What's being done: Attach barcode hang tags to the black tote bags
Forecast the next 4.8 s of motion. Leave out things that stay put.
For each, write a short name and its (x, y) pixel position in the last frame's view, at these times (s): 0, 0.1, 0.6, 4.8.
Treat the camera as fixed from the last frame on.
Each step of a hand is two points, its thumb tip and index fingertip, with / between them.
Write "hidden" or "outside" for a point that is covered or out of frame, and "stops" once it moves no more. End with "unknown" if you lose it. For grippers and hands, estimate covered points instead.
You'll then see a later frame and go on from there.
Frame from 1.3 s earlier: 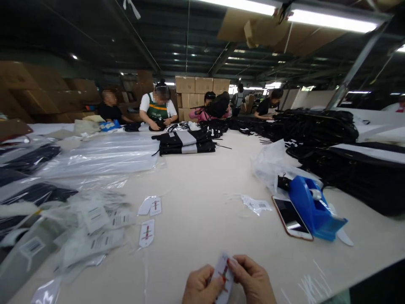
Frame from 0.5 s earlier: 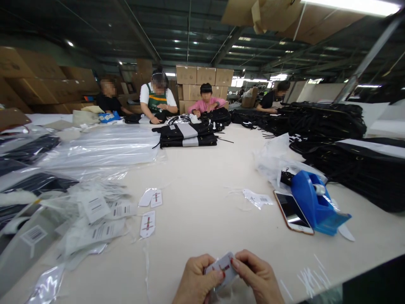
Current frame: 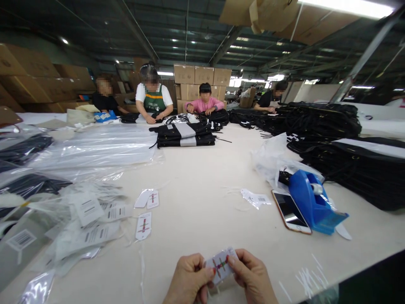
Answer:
left hand: (216, 265)/(207, 278) (220, 265)/(212, 277) (217, 258)/(214, 270) (213, 221)/(233, 233)

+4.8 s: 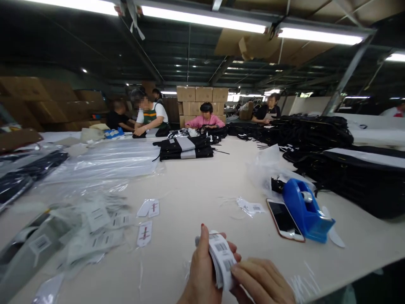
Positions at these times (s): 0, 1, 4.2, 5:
curled stack of barcode sticker strips: (221, 259) (215, 266) (267, 195) (267, 195)
left hand: (205, 224)/(223, 235) (201, 233)/(218, 247) (268, 223)/(271, 250) (224, 259)/(236, 253)

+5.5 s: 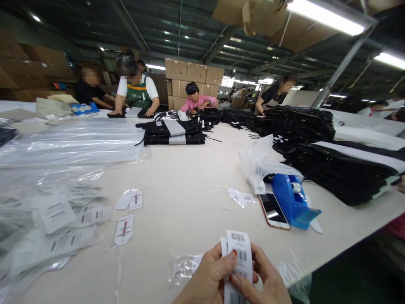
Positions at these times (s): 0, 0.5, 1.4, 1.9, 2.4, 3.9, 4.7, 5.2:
strip of barcode stickers: (240, 266) (271, 229) (252, 236) stops
strip of barcode stickers: (225, 250) (254, 240) (231, 268) (215, 284) (210, 277) (164, 240) stops
single barcode sticker: hidden hidden hidden hidden hidden (199, 285) (190, 276) (201, 282)
left hand: (238, 251)/(244, 248) (269, 231)/(262, 223) (239, 258)/(238, 265) (216, 279)/(217, 288) (204, 279)/(205, 290) (199, 268)/(196, 275) (189, 264)/(187, 268) (202, 269)/(199, 275)
right hand: (237, 266)/(239, 244) (273, 223)/(273, 220) (243, 271)/(235, 247) (219, 282)/(212, 273) unknown

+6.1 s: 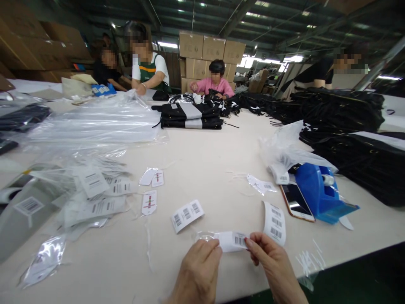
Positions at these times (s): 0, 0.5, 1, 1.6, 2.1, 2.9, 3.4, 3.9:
white hang tag in clear sleeve: (228, 241) (226, 241) (225, 242) (226, 241) (226, 242) (213, 245) (213, 253) (236, 250)
single barcode sticker: (239, 241) (229, 243) (228, 242) (227, 242) (226, 243) (213, 246) (215, 252) (238, 250)
left hand: (215, 260)/(224, 249) (216, 255)/(223, 252) (218, 258)/(225, 245) (216, 256)/(225, 246) (214, 254)/(222, 238) (206, 253)/(208, 227) (191, 247)/(199, 241) (180, 228)/(180, 236)
right hand: (245, 239)/(247, 245) (233, 237)/(236, 245) (233, 237)/(235, 246) (234, 259)/(224, 240) (236, 259)/(231, 240) (222, 254)/(222, 232) (219, 254)/(218, 252) (244, 252)/(246, 245)

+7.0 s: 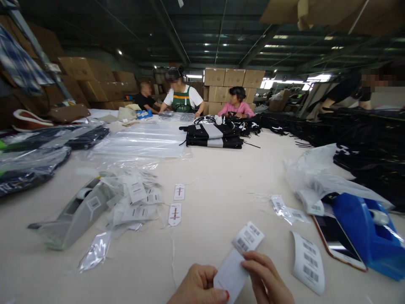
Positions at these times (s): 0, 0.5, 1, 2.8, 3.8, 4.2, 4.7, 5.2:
white hang tag in clear sleeve: (231, 275) (236, 277) (234, 278) hidden hidden (245, 276) stops
strip of barcode stickers: (248, 238) (248, 238) (248, 238) (251, 291) (254, 290) (232, 245) stops
single barcode sticker: hidden hidden hidden hidden (267, 280) outside outside (248, 288)
left hand: (228, 295)/(231, 296) (233, 291)/(226, 303) (231, 276)/(232, 288) (256, 297)/(253, 295) (255, 303)/outside (229, 236)/(228, 228) outside (236, 277)/(235, 275)

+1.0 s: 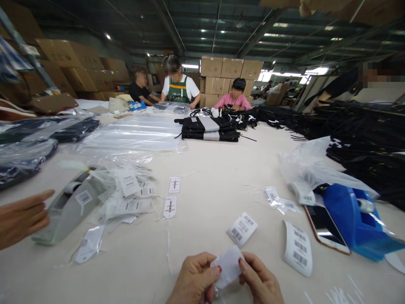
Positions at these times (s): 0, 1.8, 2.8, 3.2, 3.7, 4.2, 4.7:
white hang tag in clear sleeve: (228, 266) hidden hidden (238, 264) (238, 264) (238, 264) (232, 265)
strip of barcode stickers: (242, 229) (243, 277) (246, 276) (227, 235) stops
single barcode sticker: hidden hidden (259, 267) (276, 299) outside (241, 274) (237, 270)
left hand: (224, 264)/(225, 275) (248, 283)/(246, 281) (247, 288)/(239, 297) (224, 227)/(223, 219) outside (229, 265)/(229, 262) (223, 282)/(229, 286)

